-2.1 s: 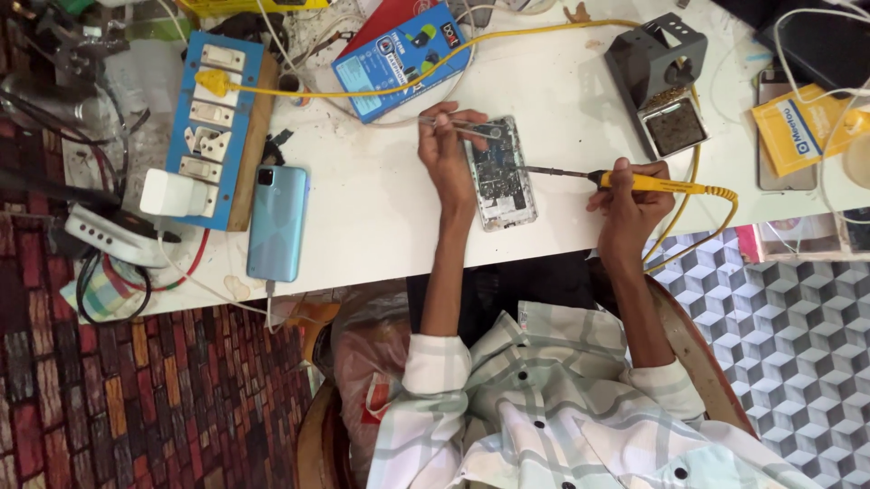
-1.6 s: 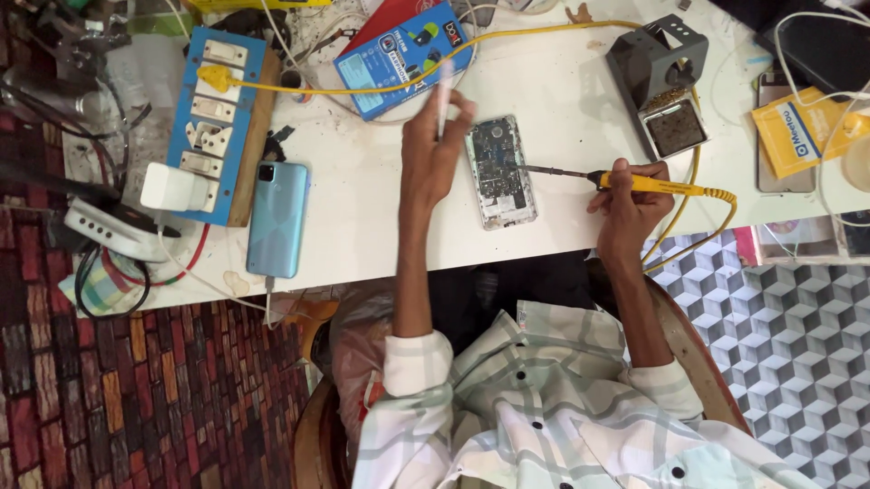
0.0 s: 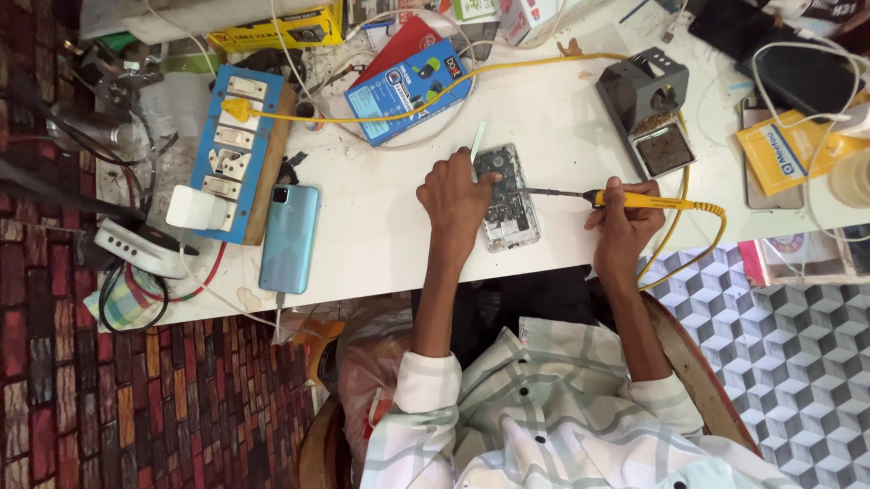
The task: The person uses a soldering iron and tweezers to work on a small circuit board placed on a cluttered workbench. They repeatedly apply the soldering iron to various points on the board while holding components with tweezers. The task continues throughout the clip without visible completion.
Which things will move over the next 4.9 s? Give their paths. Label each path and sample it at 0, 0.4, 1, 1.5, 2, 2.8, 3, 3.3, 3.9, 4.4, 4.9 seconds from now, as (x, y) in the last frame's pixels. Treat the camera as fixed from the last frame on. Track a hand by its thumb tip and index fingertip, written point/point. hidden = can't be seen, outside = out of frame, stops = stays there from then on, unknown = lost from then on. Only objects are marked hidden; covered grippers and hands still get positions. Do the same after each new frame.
yellow soldering iron: (614, 198) (614, 194) (616, 199) (616, 199) (616, 202) (617, 197) (617, 196) (617, 197) (619, 197) (630, 209) (632, 215)
metal tweezers: (474, 149) (475, 147) (458, 138) (460, 145) (465, 159) (459, 156) (454, 157) (457, 157) (471, 173) stops
left hand: (498, 176)/(466, 155) (494, 173)/(474, 185) (477, 143)/(460, 144) (477, 146)/(461, 150) (477, 174)/(457, 161) (464, 156)/(476, 163) (458, 153)/(467, 148) (465, 154)/(468, 148) (476, 167)/(487, 169) stops
right hand: (615, 178)/(619, 194) (613, 176)/(615, 191) (617, 180)/(620, 195) (616, 178)/(618, 194) (617, 181)/(619, 197) (616, 178)/(617, 192) (617, 176)/(617, 192) (617, 176)/(619, 192) (618, 178)/(620, 193) (641, 186)/(640, 205) (647, 194)/(643, 214)

